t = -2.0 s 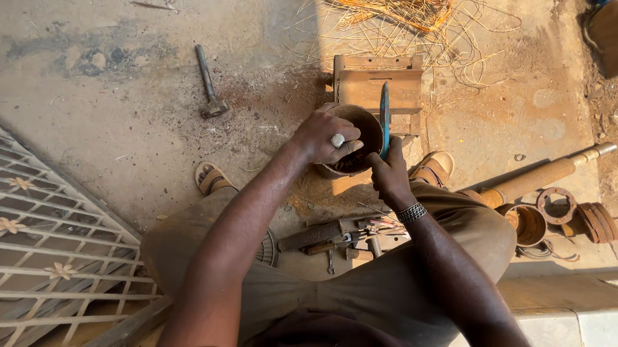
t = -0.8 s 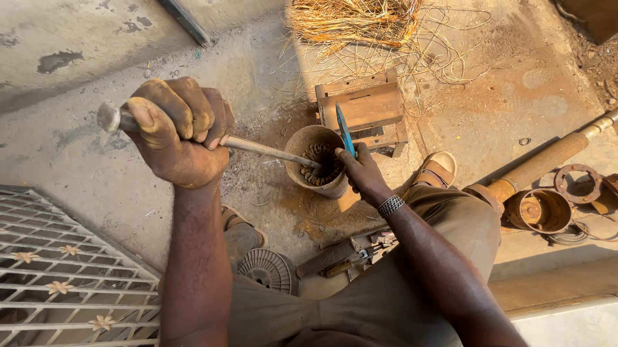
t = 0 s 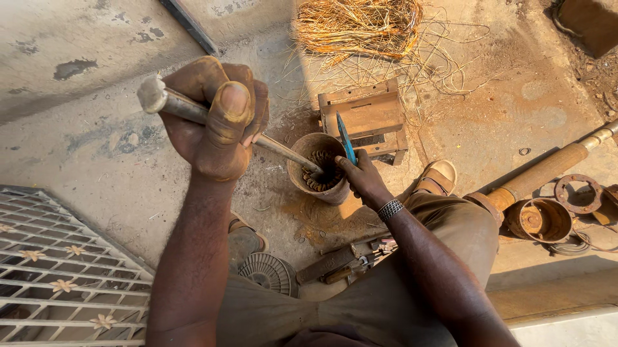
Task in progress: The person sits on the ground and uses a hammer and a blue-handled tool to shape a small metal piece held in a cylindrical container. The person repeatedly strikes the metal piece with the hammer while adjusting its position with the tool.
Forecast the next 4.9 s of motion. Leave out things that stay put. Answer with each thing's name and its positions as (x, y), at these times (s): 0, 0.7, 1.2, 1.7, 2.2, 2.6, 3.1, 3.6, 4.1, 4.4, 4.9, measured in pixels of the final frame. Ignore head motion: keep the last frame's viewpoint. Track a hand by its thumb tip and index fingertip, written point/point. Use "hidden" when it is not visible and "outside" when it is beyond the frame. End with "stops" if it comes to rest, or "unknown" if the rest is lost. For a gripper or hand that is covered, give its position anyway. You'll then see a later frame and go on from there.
long steel rod with mushroomed head: (263, 142) (273, 133) (274, 130) (286, 137) (293, 144) (301, 138) (288, 143) (296, 141) (311, 124) (323, 76) (316, 85)
blue chisel: (346, 141) (345, 141) (345, 141) (346, 140) (412, 137) (365, 175) (358, 175) (358, 173) (353, 170) (358, 168) (343, 171)
left hand: (238, 93)/(219, 119) (263, 66)/(239, 102) (257, 59)/(244, 98) (260, 55)/(264, 109) (317, 62)/(308, 108) (341, 44)/(321, 89) (283, 43)/(289, 84) (305, 44)/(303, 84) (341, 46)/(322, 87) (353, 62)/(338, 95) (340, 67)/(329, 100)
right hand: (338, 159)/(349, 163) (338, 158)/(349, 161) (337, 157)/(348, 160) (340, 155)/(349, 157) (400, 148)/(413, 128) (359, 191)/(370, 159) (350, 190)/(372, 157) (355, 194)/(361, 158) (350, 189)/(350, 155) (351, 187)/(357, 152) (342, 185)/(339, 160)

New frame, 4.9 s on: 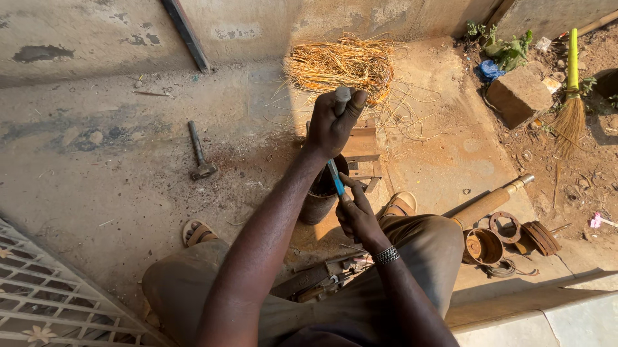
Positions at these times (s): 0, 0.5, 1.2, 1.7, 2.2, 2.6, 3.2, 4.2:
long steel rod with mushroomed head: (340, 104) (342, 110) (334, 124) (348, 130) (327, 139) (317, 135) (333, 140) (303, 177)
blue chisel: (338, 185) (337, 198) (362, 187) (350, 197) (337, 202) (342, 192) (342, 195) (348, 191)
left hand: (363, 93)/(347, 118) (362, 100)/(339, 121) (361, 115)/(346, 137) (366, 122)/(347, 141) (345, 128)/(329, 148) (339, 126)/(329, 141) (355, 134)/(342, 144) (322, 165)/(314, 168)
right hand: (337, 197)/(334, 176) (335, 211)/(338, 184) (353, 200)/(365, 178) (340, 209)/(343, 183) (334, 218)/(336, 190) (335, 213)/(340, 186) (333, 210)/(340, 183) (341, 207)/(349, 181)

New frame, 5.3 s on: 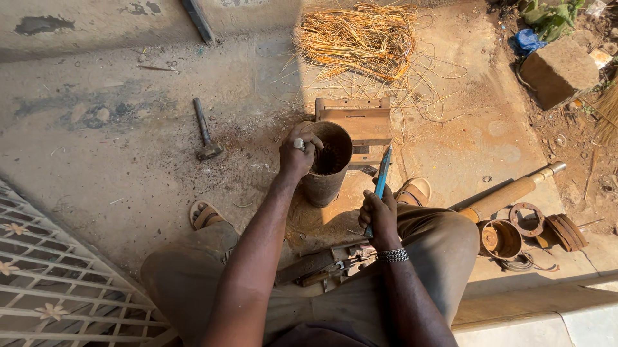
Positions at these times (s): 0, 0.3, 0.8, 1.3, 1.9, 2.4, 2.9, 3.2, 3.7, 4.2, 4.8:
long steel rod with mushroomed head: (300, 146) (304, 154) (310, 155) (308, 149) (318, 118) (314, 109) (344, 112) (337, 113) (331, 104) (340, 109) (339, 113)
blue chisel: (380, 183) (371, 186) (367, 181) (364, 182) (363, 179) (361, 180) (370, 179) (369, 179) (363, 178) (385, 171) (351, 171)
left hand: (309, 142)/(319, 144) (312, 151)/(324, 152) (315, 145)/(327, 147) (327, 141)/(323, 128) (311, 51)/(307, 88) (308, 11)/(294, 59) (396, 21)/(343, 49) (380, 6)/(335, 52) outside/(320, 31) (402, 7)/(351, 39) (411, 9)/(362, 42)
right hand: (367, 194)/(373, 179) (359, 193)/(364, 181) (357, 190)/(358, 183) (354, 189)/(356, 190) (360, 186)/(355, 181) (359, 185)/(353, 182) (363, 186)/(361, 179) (363, 186)/(360, 181) (357, 183)/(355, 181) (375, 182)/(390, 157) (334, 185)/(348, 154)

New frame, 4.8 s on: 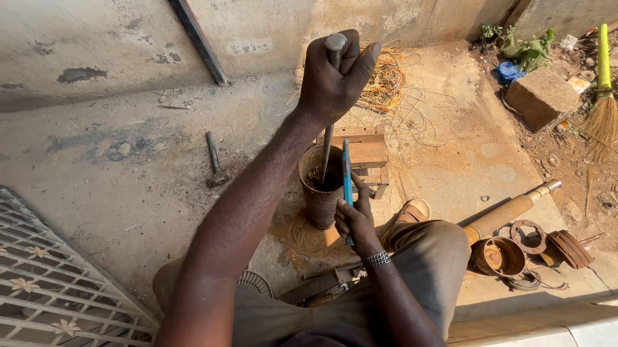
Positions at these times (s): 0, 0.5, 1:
long steel rod with mushroomed head: (328, 131) (326, 137) (340, 117)
blue chisel: (348, 188) (335, 191) (348, 183)
left hand: (379, 48)/(343, 74) (363, 60)/(335, 84) (377, 81)/(349, 100)

